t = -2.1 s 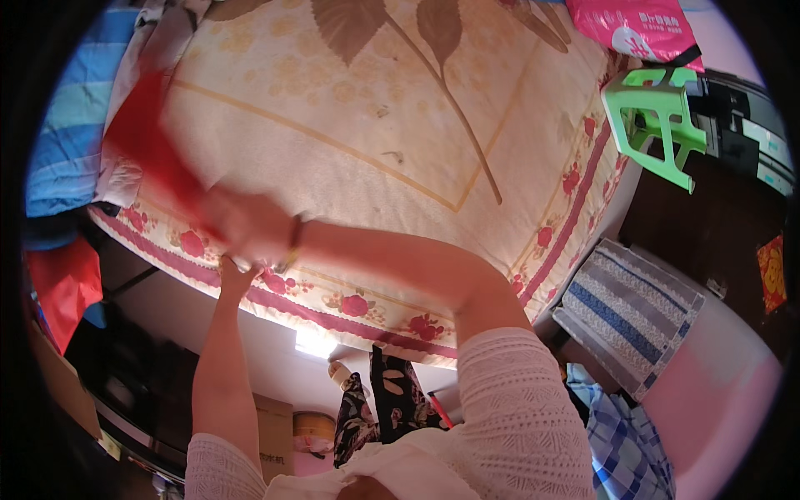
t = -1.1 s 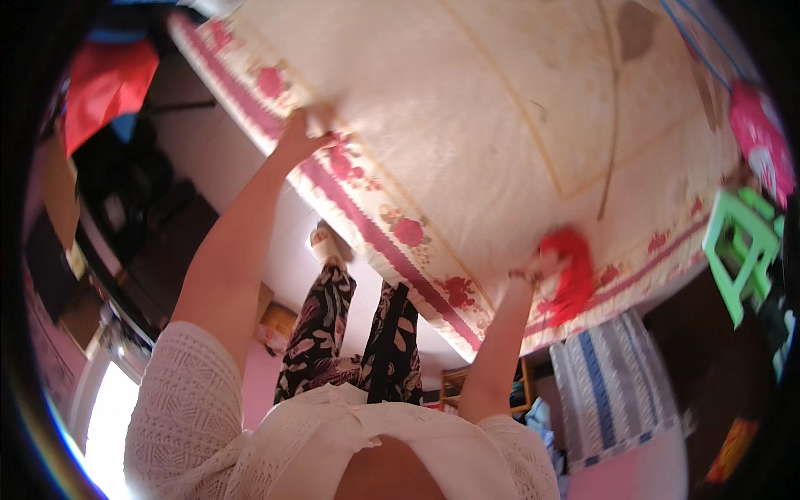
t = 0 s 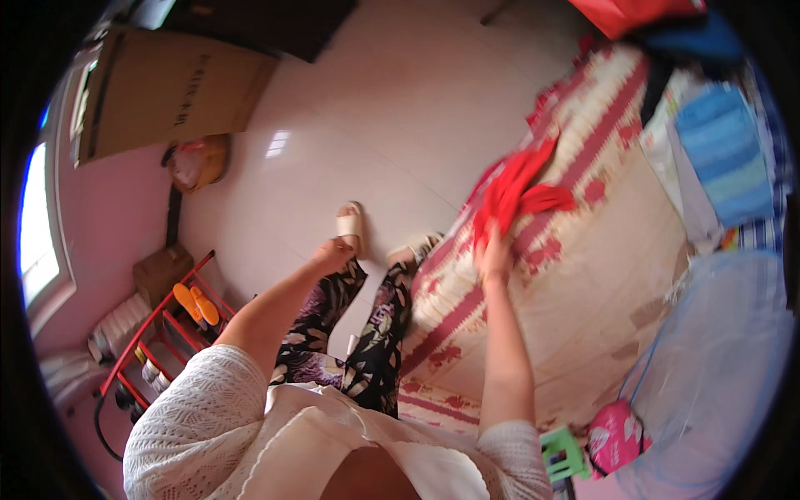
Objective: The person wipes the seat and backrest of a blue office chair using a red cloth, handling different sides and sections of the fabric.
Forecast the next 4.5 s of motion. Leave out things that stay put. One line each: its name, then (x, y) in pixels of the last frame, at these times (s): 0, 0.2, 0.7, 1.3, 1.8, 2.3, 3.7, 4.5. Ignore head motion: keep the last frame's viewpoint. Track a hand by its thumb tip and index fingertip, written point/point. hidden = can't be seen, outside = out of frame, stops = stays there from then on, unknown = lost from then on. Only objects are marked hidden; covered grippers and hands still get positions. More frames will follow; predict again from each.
red cloth: (515, 192) (401, 299) (405, 229) (115, 89) outside outside outside hidden
left hand: (352, 251)/(349, 252) (359, 249)/(358, 247) (247, 193)/(251, 193) (177, 40)/(188, 39) outside outside (145, 25)/(149, 33) outside
right hand: (483, 240)/(495, 220) (417, 333)/(419, 318) (416, 220)/(416, 215) (101, 84)/(131, 39) outside outside outside unknown

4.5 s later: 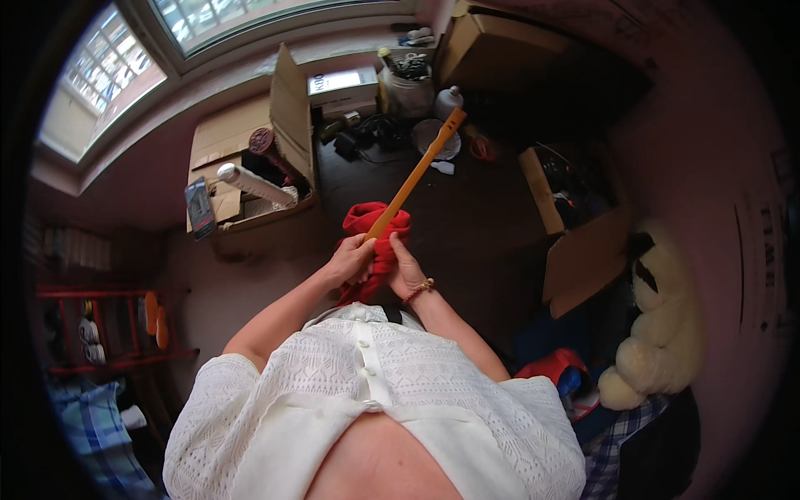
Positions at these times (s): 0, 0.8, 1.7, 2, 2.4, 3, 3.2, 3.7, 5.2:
red cloth: (374, 237) (403, 186) (412, 221) (395, 279) (403, 272) (447, 210) (500, 189) (434, 245) (434, 277)
wooden back scratcher: (411, 181) (445, 172) (362, 129) (461, 137) (466, 168) (471, 207) (450, 233) (424, 203) (413, 191)
left hand: (374, 240)/(374, 252) (388, 243)/(385, 254) (420, 155)/(398, 188) (448, 159)/(450, 198) (446, 188)/(451, 208) (424, 245)/(419, 277) (408, 261)/(400, 289) (381, 232)/(370, 237) (388, 203)/(393, 189)
right hand: (397, 235)/(374, 241) (428, 178)/(428, 174) (399, 245)/(424, 217) (393, 294)/(387, 261) (400, 278)/(402, 256) (463, 211)/(458, 202) (532, 176)/(521, 172) (439, 237)/(435, 238) (425, 294)/(436, 281)

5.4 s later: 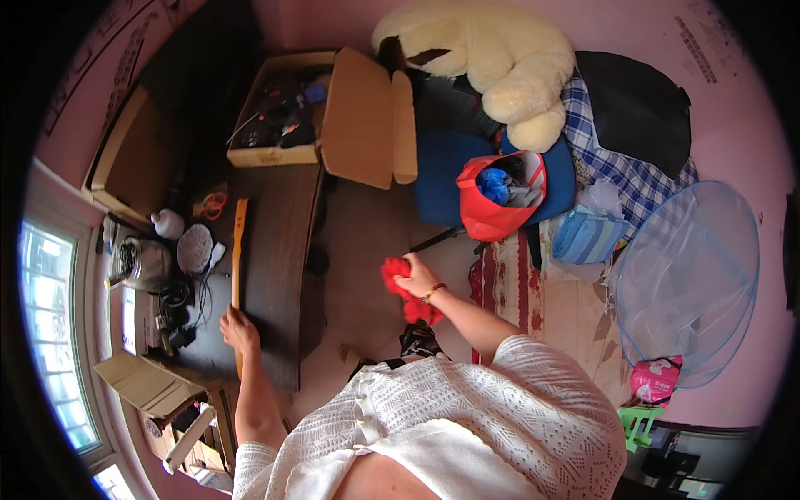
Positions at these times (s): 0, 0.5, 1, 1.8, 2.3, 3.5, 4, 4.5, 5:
red cloth: (405, 287) (504, 244) (525, 223) (345, 71) (347, 83) (559, 219) (519, 247) (516, 248) (539, 244)
red tote bag: (500, 194) (506, 193) (498, 208) (335, 50) (318, 39) (310, 77) stops
blue office chair: (475, 175) (475, 175) (475, 175) (475, 175) (475, 175) (481, 184) (464, 194) (462, 188) (461, 203)
left hand: (239, 312)/(228, 305) (325, 263)/(316, 251) (456, 206)/(438, 231) (270, 75)/(288, 69) (320, 45)/(297, 26) (450, 251)/(442, 238) (443, 282)/(432, 268) (462, 264)/(448, 252) (490, 236)/(496, 256)
right hand: (395, 277)/(402, 257) (495, 228)/(505, 207) (524, 218)/(527, 208) (355, 65)/(349, 43) (332, 74)/(319, 31) (564, 193)/(566, 203) (530, 219)/(526, 230) (525, 222)/(523, 229) (539, 214)/(530, 220)

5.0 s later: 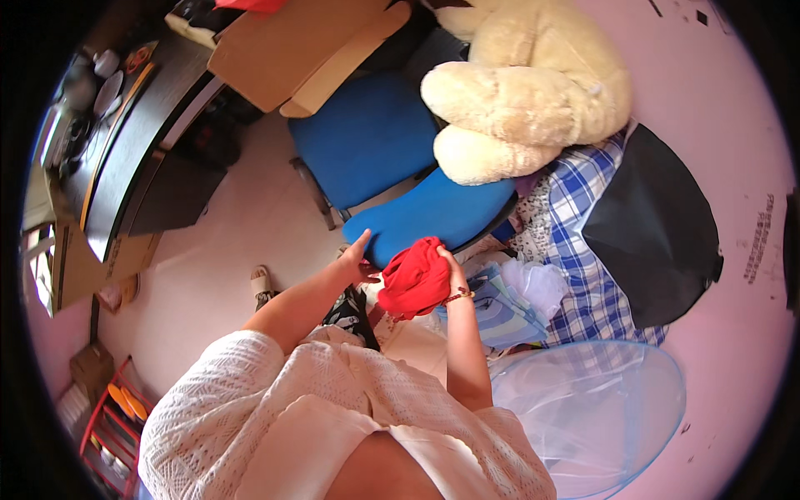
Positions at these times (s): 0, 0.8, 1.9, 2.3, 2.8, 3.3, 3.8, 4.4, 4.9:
red cloth: (415, 278) (354, 310) (321, 349) (240, 378) (180, 379) (135, 355) (168, 371) (175, 363) (160, 361)
blue office chair: (390, 175) (287, 228) (211, 345) (188, 398) (180, 426) (162, 429) (152, 416) (145, 409) (148, 408)
left hand: (368, 229)/(370, 254) (252, 264)/(260, 270) (222, 393)/(235, 388) (231, 435)/(240, 426) (234, 437)/(241, 427) (193, 398)/(167, 407) (153, 393)/(156, 389) (167, 386)/(146, 393) (164, 392)/(151, 393)
right hand: (438, 245)/(429, 244) (378, 272)/(359, 274) (305, 321)/(303, 332) (205, 365)/(224, 361) (150, 369)/(161, 369) (114, 338)/(121, 334) (148, 357)/(156, 356) (156, 349)/(164, 354) (143, 346)/(150, 350)

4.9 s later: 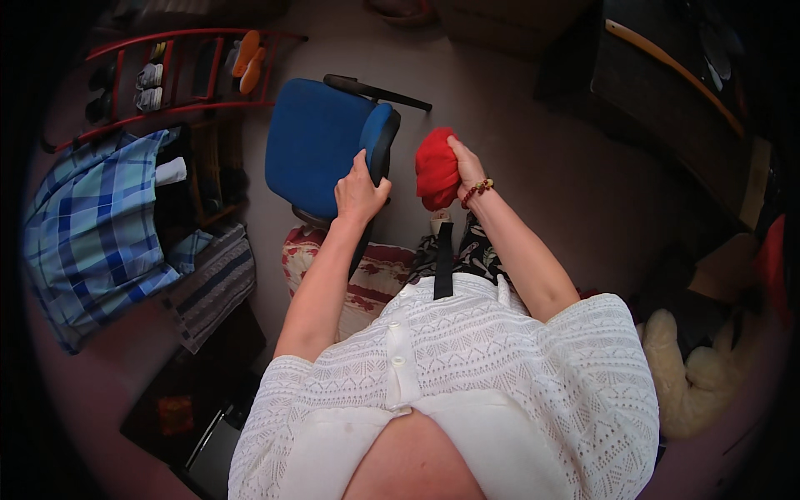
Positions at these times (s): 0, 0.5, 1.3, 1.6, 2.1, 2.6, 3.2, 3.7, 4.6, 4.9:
red cloth: (436, 167) (367, 127) (403, 106) (369, 152) (377, 111) (395, 89) (335, 184) (378, 135) (357, 182) (338, 226)
blue office chair: (332, 155) (320, 159) (329, 162) (324, 171) (327, 168) (323, 178) (309, 182) (329, 171) (336, 172) (334, 177)
left hand: (384, 180)/(359, 151) (390, 175)/(369, 148) (400, 174)/(371, 140) (399, 178)/(382, 158) (398, 178)/(377, 153) (405, 173)/(374, 139) (322, 180)/(333, 169) (375, 135)/(369, 120) (364, 179)/(367, 174) (353, 215)/(354, 211)
right hand: (446, 134)/(434, 138) (359, 138)/(361, 128) (358, 102)/(371, 97) (354, 189)/(363, 176) (353, 146)/(363, 139) (368, 74)/(385, 69) (347, 175)/(344, 152) (381, 135)/(398, 108) (386, 139)/(385, 118) (388, 135)/(388, 115)

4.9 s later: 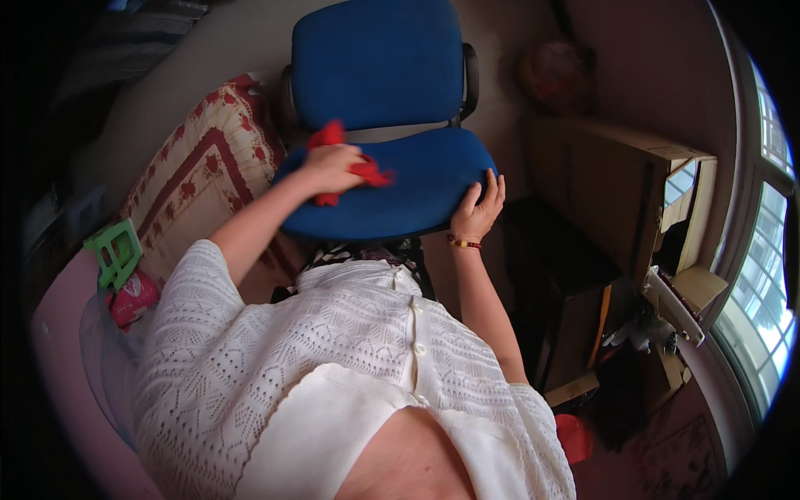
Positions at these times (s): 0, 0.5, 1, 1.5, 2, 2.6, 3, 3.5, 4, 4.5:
red cloth: (338, 165) (240, 159) (413, 175) (355, 170) (428, 176) (425, 168) (403, 175) (402, 179) (420, 154) (491, 67)
blue office chair: (381, 122) (370, 124) (375, 122) (384, 105) (391, 105) (397, 101) (395, 103) (382, 106) (397, 92) (419, 40)
left hand: (365, 178)/(365, 172) (281, 156)/(278, 155) (424, 215)/(434, 203) (392, 207)/(395, 194) (442, 212)/(456, 197) (454, 179)/(463, 167) (425, 227)/(431, 186) (418, 237)/(426, 187) (440, 204)/(450, 160) (508, 108)/(511, 63)
right hand: (477, 185)/(491, 171) (481, 182)/(495, 168) (486, 183)/(498, 170) (478, 180)/(491, 168) (578, 199)/(577, 191) (669, 187)/(674, 178) (589, 177)/(589, 166) (476, 176)/(439, 199) (475, 152)/(464, 158) (527, 57)/(541, 78)

